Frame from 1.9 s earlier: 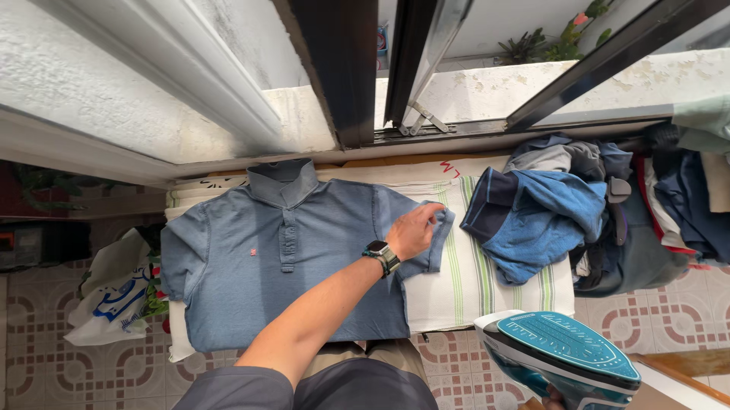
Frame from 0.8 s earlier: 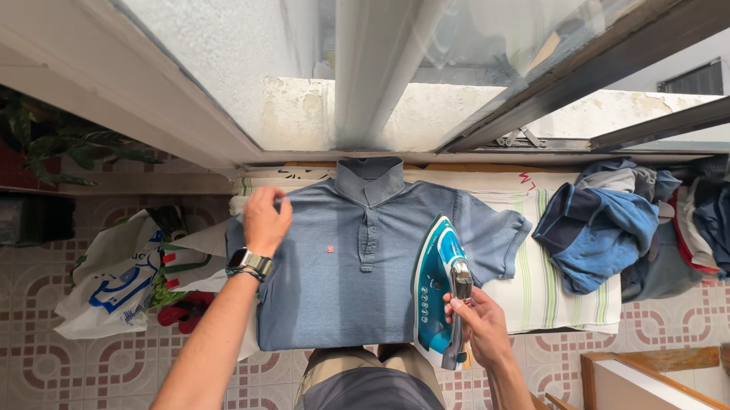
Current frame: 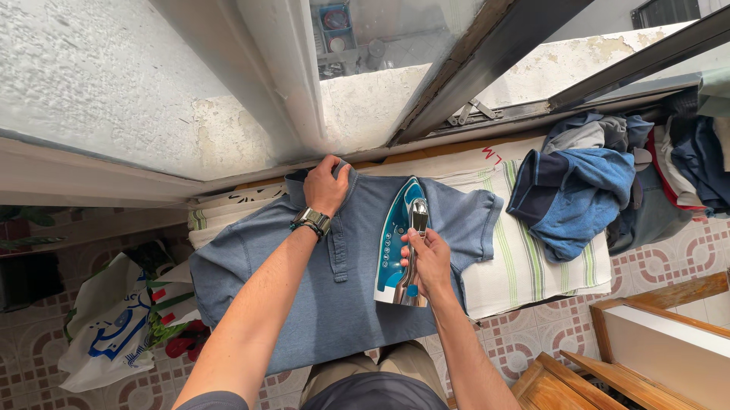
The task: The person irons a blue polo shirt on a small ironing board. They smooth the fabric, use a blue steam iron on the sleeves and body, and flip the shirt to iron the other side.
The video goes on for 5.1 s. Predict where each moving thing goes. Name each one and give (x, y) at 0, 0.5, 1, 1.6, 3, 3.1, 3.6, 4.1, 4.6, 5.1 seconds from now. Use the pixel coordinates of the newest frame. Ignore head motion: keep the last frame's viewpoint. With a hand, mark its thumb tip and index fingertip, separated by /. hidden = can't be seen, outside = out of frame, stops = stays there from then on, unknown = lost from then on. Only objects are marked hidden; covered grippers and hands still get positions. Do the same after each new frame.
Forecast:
blue steam iron: (404, 243) (400, 239) (381, 244) (371, 244) (379, 251) (379, 248) (383, 233) (415, 285) (410, 280) (406, 228)
gray-blue polo shirt: (340, 276) (339, 276) (340, 277) (338, 276) (338, 276) (340, 276) (337, 276) (340, 273) (345, 270) (350, 262)
left hand: (348, 166)/(340, 167) (348, 168)/(338, 168) (339, 177)/(333, 179) (338, 175)/(333, 177) (351, 163)/(345, 176) (344, 162)/(340, 178) (334, 163)/(331, 179) (400, 174)/(400, 169) (420, 177)/(422, 178) (365, 166)/(356, 166)
right hand: (412, 233)/(409, 237) (408, 227)/(405, 231) (383, 232)/(380, 238) (365, 235)/(363, 241) (378, 238)/(376, 241) (376, 235)/(374, 238) (381, 222)/(378, 227) (414, 276)/(409, 276) (407, 274)/(403, 273) (404, 217)/(399, 219)

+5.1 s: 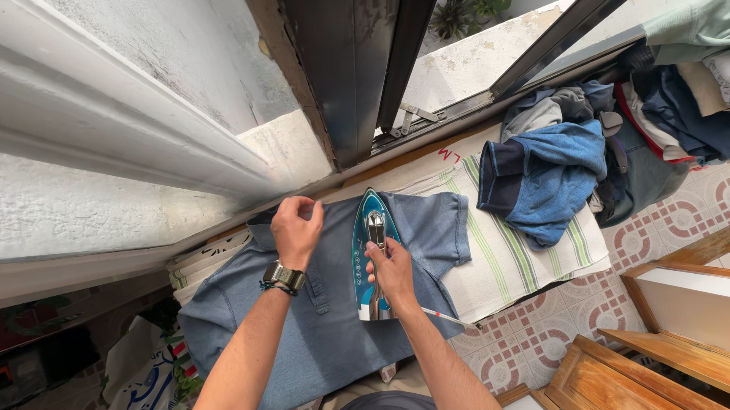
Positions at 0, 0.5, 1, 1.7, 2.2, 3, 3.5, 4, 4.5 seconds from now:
blue steam iron: (375, 254) (368, 259) (355, 266) (344, 266) (342, 276) (345, 290) (364, 252) (368, 283) (289, 346)
left hand: (321, 202)/(314, 204) (299, 196)/(297, 200) (299, 196)/(296, 201) (297, 199)/(295, 203) (299, 201)/(297, 203) (298, 200)/(295, 203) (293, 198)/(291, 201) (251, 223)/(252, 227) (247, 252)/(238, 234)
right hand: (370, 244)/(368, 246) (367, 248)/(365, 250) (350, 253)/(350, 257) (336, 251)/(337, 256) (333, 264)/(334, 270) (340, 279)/(340, 283) (361, 239)/(360, 244) (368, 274)/(367, 275) (282, 341)/(286, 335)

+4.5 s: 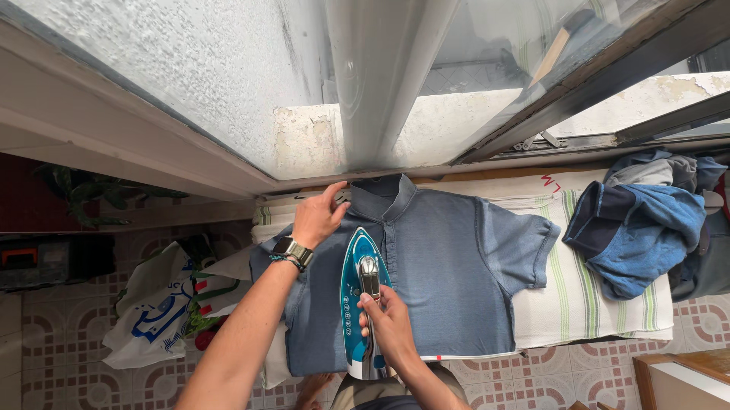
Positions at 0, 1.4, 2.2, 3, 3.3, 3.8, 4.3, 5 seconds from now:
blue steam iron: (366, 303) (353, 285) (352, 277) (352, 264) (353, 266) (351, 263) (340, 262) (325, 261)
left hand: (345, 206)/(342, 186) (373, 188)/(371, 189) (349, 202)/(345, 197) (340, 195)/(341, 193) (319, 218)/(314, 212) (314, 215)/(306, 214) (296, 222)/(293, 226) (290, 233)/(284, 237)
right hand: (364, 295)/(363, 293) (346, 271)/(347, 273) (348, 265)/(348, 267) (344, 253)/(343, 258) (346, 253)/(346, 257) (344, 252)/(343, 258) (332, 253)/(332, 258) (314, 251)/(317, 257)

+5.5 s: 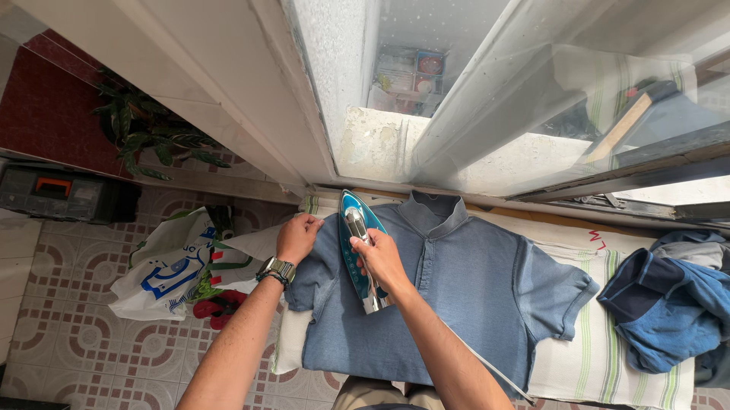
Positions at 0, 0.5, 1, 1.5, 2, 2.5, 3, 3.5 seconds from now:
blue steam iron: (362, 252) (389, 292) (389, 293) (390, 270) (389, 263) (383, 269) (372, 269) (366, 259)
left hand: (322, 223)/(316, 227) (354, 214)/(352, 208) (413, 202)/(413, 200) (410, 197)/(412, 196) (346, 225)/(344, 215) (341, 215)/(337, 214) (332, 224)/(327, 209) (322, 230)/(313, 217)
right hand: (354, 242)/(357, 252) (383, 279)/(380, 286) (383, 280)/(380, 284) (386, 252)/(383, 259) (383, 250)/(381, 257) (376, 254)/(374, 258) (363, 255)/(363, 261) (357, 251)/(358, 259)

